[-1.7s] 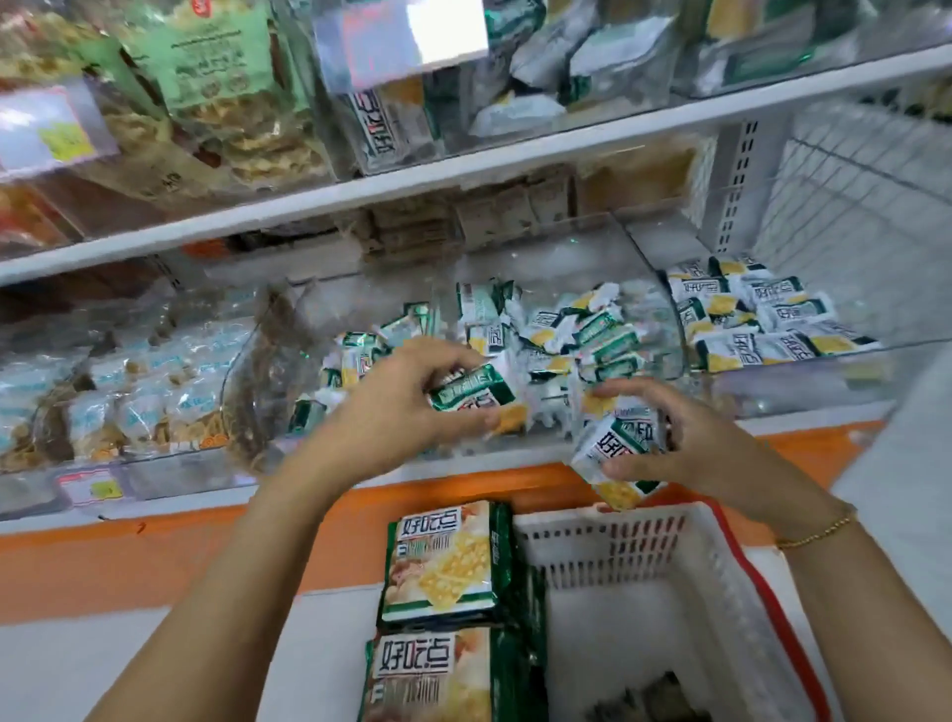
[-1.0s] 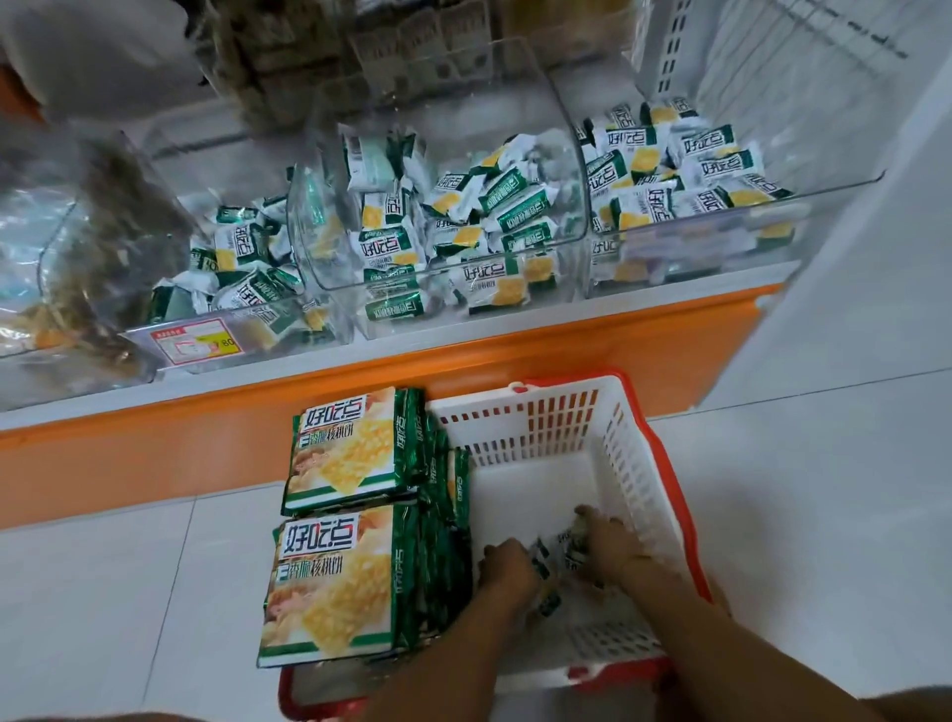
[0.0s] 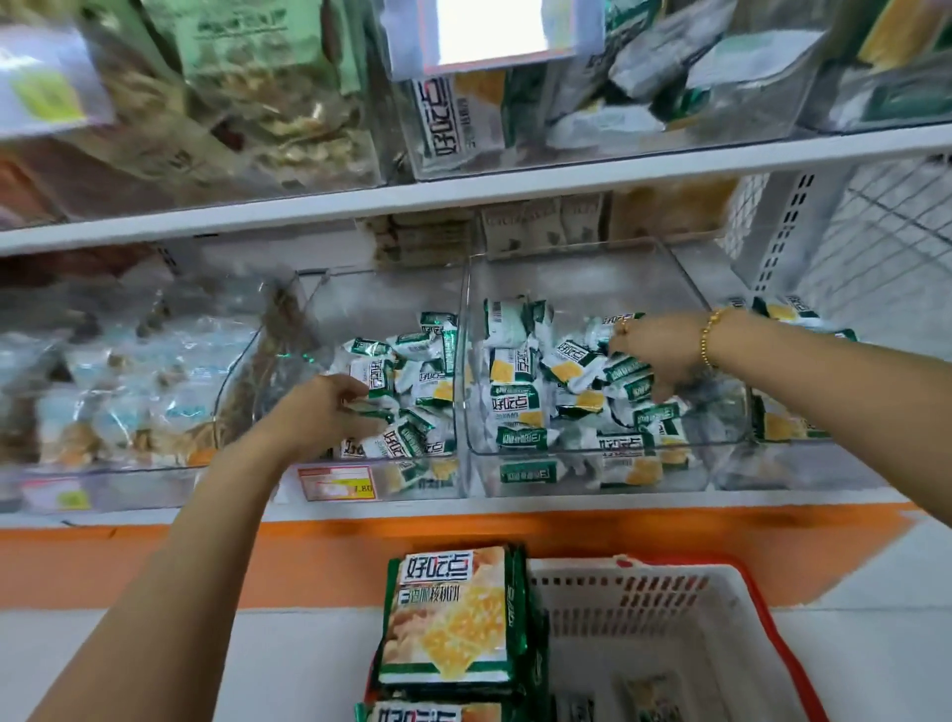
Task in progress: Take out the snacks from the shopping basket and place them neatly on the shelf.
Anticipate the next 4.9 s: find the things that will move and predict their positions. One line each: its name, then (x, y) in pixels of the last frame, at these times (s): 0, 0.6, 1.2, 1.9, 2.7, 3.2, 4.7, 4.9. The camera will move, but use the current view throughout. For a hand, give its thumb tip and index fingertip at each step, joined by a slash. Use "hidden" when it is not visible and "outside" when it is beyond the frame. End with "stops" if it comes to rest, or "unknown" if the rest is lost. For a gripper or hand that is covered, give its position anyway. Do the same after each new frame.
bunch of small green-white snack packets: (399, 433) (417, 428) (399, 372) outside hidden hidden hidden hidden
bunch of small green-white snack packets: (626, 372) (618, 342) (614, 349) outside hidden hidden hidden hidden
bunch of small green-white snack packets: hidden hidden hidden hidden hidden (375, 425) (368, 406) (371, 371)
bunch of small green-white snack packets: hidden hidden hidden hidden hidden (634, 356) (626, 368) (627, 376)
left hand: (389, 432)/(366, 395) (417, 464)/(441, 403) (402, 415)/(397, 346) outside (528, 411)/(526, 426) (368, 428)/(365, 402) (355, 435)/(366, 377) (367, 398)/(361, 336)
right hand: (649, 402)/(611, 347) (625, 372)/(601, 324) (614, 398)/(596, 310) outside (650, 421)/(657, 375) (633, 445)/(629, 428) (617, 368)/(611, 320) (618, 370)/(625, 322)

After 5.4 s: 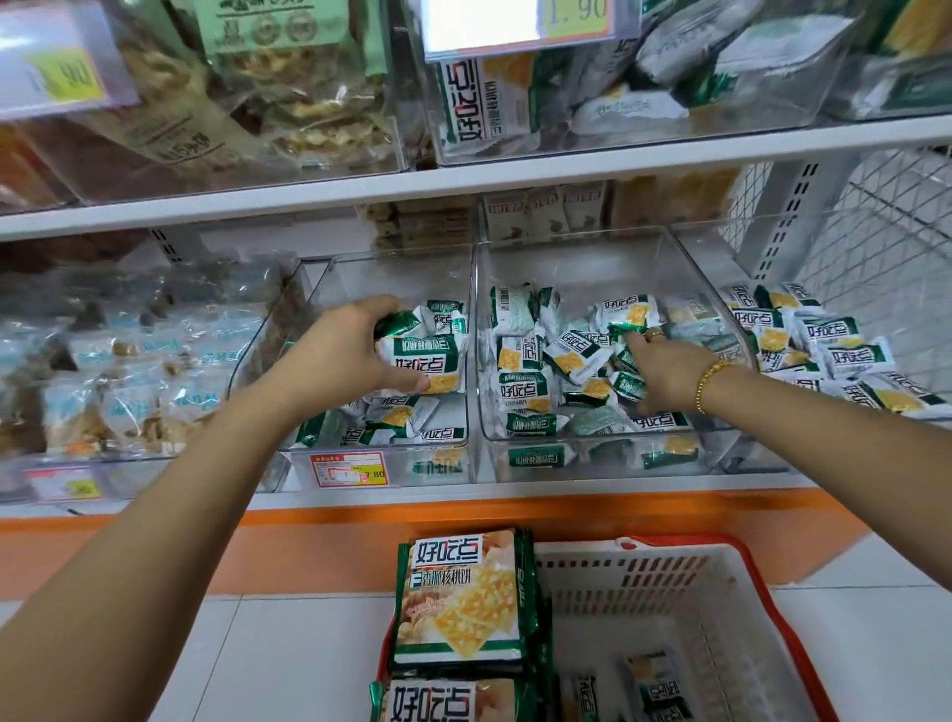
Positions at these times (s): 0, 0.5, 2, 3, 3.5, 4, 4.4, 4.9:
bunch of small green-white snack packets: (419, 354) (513, 374) hidden hidden hidden hidden hidden hidden
bunch of small green-white snack packets: (628, 375) (676, 322) hidden hidden hidden hidden hidden hidden
bunch of small green-white snack packets: hidden (597, 366) (597, 366) (571, 356) (569, 356) (576, 351) (572, 343) (589, 327)
left hand: (429, 384)/(414, 322) (537, 415)/(503, 315) (405, 351)/(395, 370) (472, 328)/(427, 368) (470, 332)/(439, 338) (444, 380)/(430, 353) (457, 380)/(428, 350) (452, 398)/(430, 368)
right hand: (630, 416)/(631, 339) (661, 371)/(685, 317) (612, 404)/(595, 336) (555, 360)/(570, 372) (558, 357)/(577, 374) (562, 362)/(589, 372) (567, 362)/(603, 359) (587, 332)/(630, 331)

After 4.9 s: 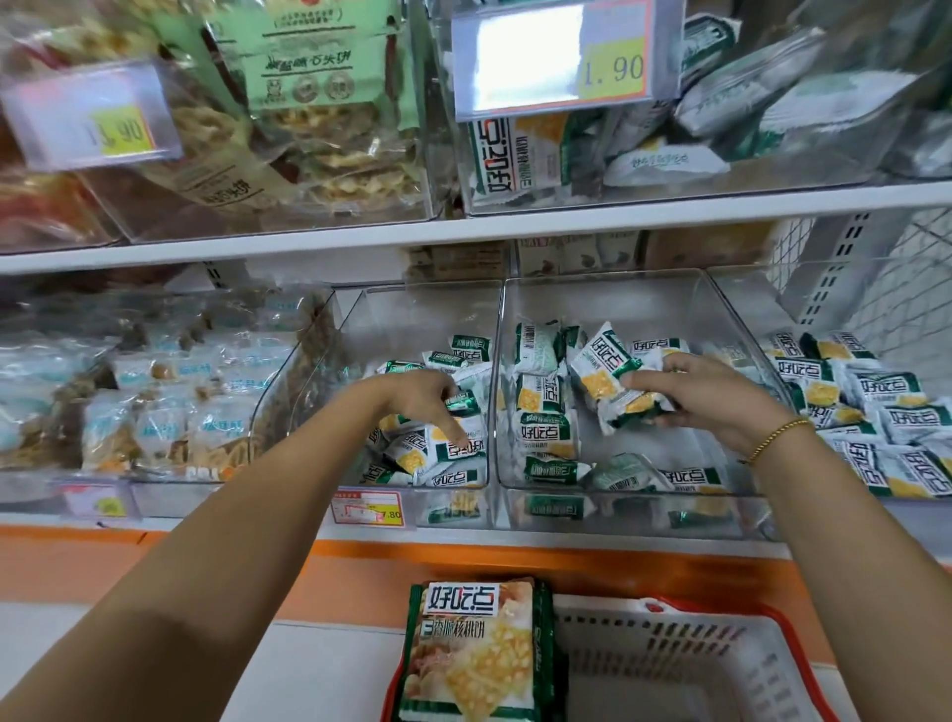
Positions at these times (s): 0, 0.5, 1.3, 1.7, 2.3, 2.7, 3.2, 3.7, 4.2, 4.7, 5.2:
bunch of small green-white snack packets: (455, 423) (556, 505) outside hidden hidden hidden hidden hidden hidden hidden hidden
bunch of small green-white snack packets: (616, 380) (782, 454) outside hidden hidden hidden hidden hidden hidden hidden hidden
bunch of small green-white snack packets: hidden hidden hidden hidden (421, 462) (436, 462) (446, 476) (446, 473) (448, 472) (523, 489) outside
bunch of small green-white snack packets: hidden hidden (671, 504) (671, 504) (671, 504) (659, 464) (689, 490) (685, 479) (662, 446) (735, 522) outside
left hand: (472, 437)/(452, 403) (563, 550)/(546, 456) outside (560, 435)/(541, 476) (402, 452)/(399, 428) (397, 470)/(438, 432) (447, 480)/(441, 463) (457, 494)/(439, 473) (441, 489)/(452, 490) (529, 562)/(518, 479) outside
right hand: (615, 378)/(662, 380) (808, 494)/(804, 457) outside (722, 473)/(743, 502) (618, 482)/(608, 471) (643, 460)/(657, 452) (673, 501)/(696, 482) (664, 489)/(686, 466) (639, 455)/(684, 424) (724, 563)/(751, 506) outside

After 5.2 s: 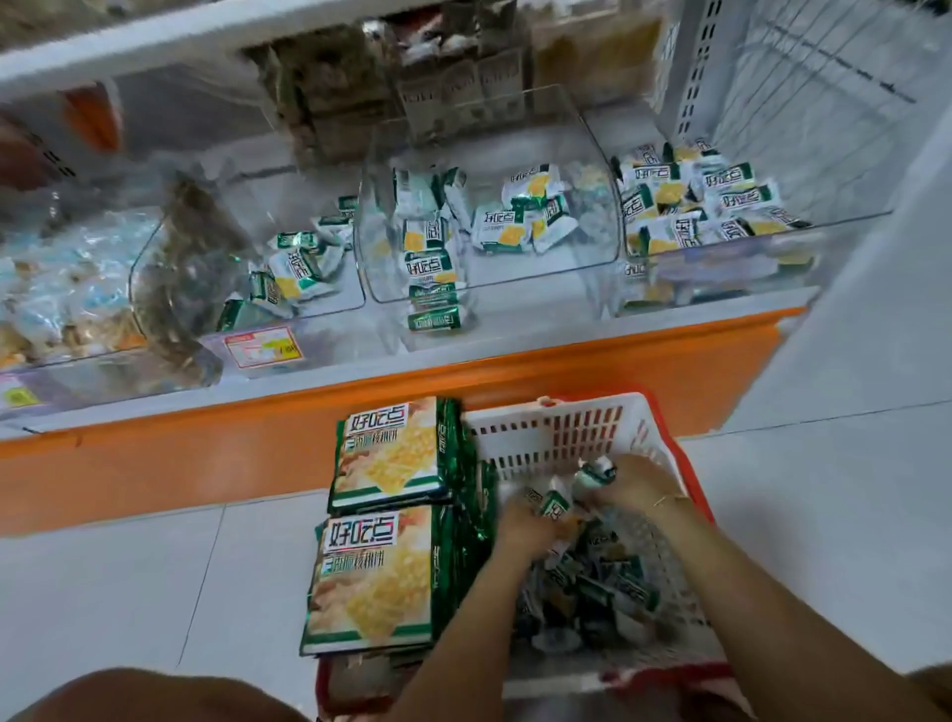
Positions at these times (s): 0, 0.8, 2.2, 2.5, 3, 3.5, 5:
bunch of small green-white snack packets: (433, 305) (433, 305) (448, 306) (450, 309) (459, 309) (511, 278) (545, 528)
bunch of small green-white snack packets: (506, 225) (506, 225) (492, 240) (490, 247) (507, 256) (530, 184) (606, 546)
left hand: (581, 526)/(541, 505) (548, 319)/(552, 343) (431, 306)/(451, 281) (440, 316)/(443, 292) (508, 287)/(471, 297) (513, 282)/(514, 278) (540, 523)/(542, 536)
right hand: (581, 490)/(598, 475) (573, 359)/(588, 386) (485, 252)/(505, 225) (468, 246)/(508, 232) (473, 253)/(501, 244) (496, 189)/(513, 195) (595, 528)/(615, 535)

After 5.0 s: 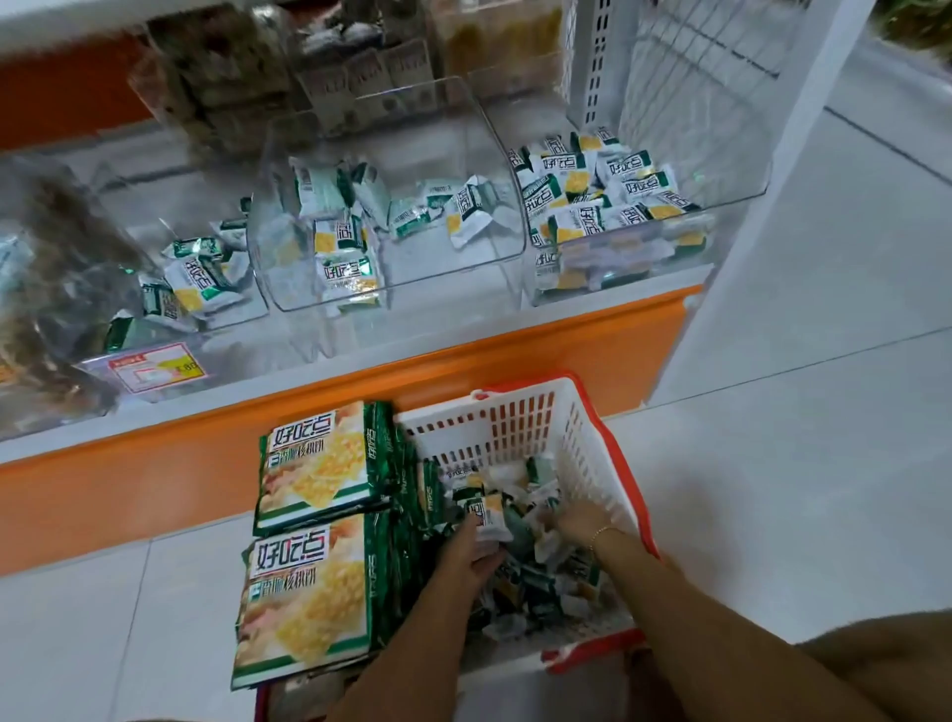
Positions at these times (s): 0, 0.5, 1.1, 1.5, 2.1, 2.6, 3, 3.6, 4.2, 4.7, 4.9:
bunch of small green-white snack packets: (467, 211) (467, 211) (467, 211) (467, 211) (447, 175) (457, 210) (455, 214) (431, 169) (488, 495) (477, 480) hidden
bunch of small green-white snack packets: hidden (573, 222) (573, 222) (545, 187) (548, 196) (547, 195) (546, 193) (576, 52) (521, 448) (524, 459) hidden
left hand: (482, 515)/(487, 528) (535, 480)/(521, 482) (409, 215)/(407, 231) (432, 200)/(446, 163) (439, 157)/(420, 166) (457, 223)/(451, 188) (463, 220)/(456, 192) (454, 176)/(429, 142) (495, 485)/(489, 510) (487, 460)/(472, 474) (480, 425)/(482, 425)
right hand: (534, 514)/(555, 516) (541, 274)/(544, 276) (566, 242)/(563, 219) (529, 205)/(535, 178) (530, 218)/(542, 171) (530, 221)/(543, 178) (538, 222)/(539, 171) (558, 132)/(577, 41) (513, 467)/(538, 458) (521, 447)/(530, 443) (496, 427)/(506, 427)

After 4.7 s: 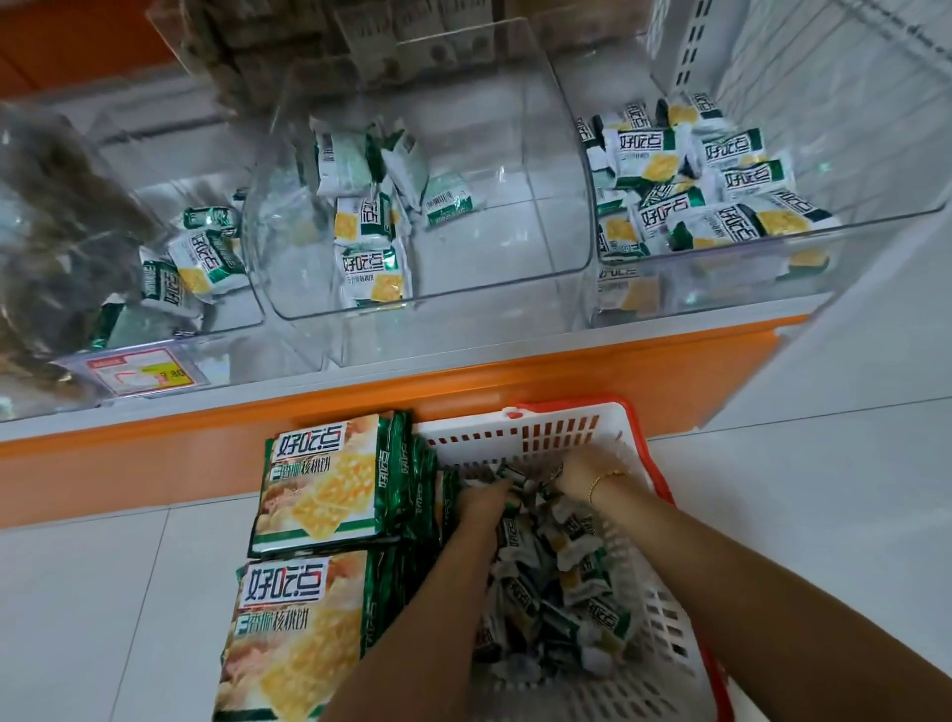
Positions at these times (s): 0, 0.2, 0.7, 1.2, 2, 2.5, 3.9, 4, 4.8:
bunch of small green-white snack packets: (207, 260) (207, 260) (208, 257) (210, 254) (235, 210) (249, 226) (480, 565) (493, 589) hidden
bunch of small green-white snack packets: (373, 274) (373, 274) (373, 274) (372, 280) (358, 229) (370, 251) (575, 520) (570, 552) hidden
left hand: (512, 482)/(493, 491) (507, 453)/(510, 451) (146, 213)/(152, 243) (181, 258)/(200, 224) (241, 210)/(237, 184) (254, 248)/(263, 192) (486, 584)/(484, 555) (489, 622)/(481, 588) (142, 230)/(114, 255)
right hand: (552, 468)/(562, 463) (526, 454)/(538, 453) (367, 264)/(394, 241) (353, 298)/(402, 275) (343, 213)/(368, 221) (341, 251)/(387, 236) (571, 525)/(595, 519) (572, 577)/(585, 520) (271, 221)/(305, 236)

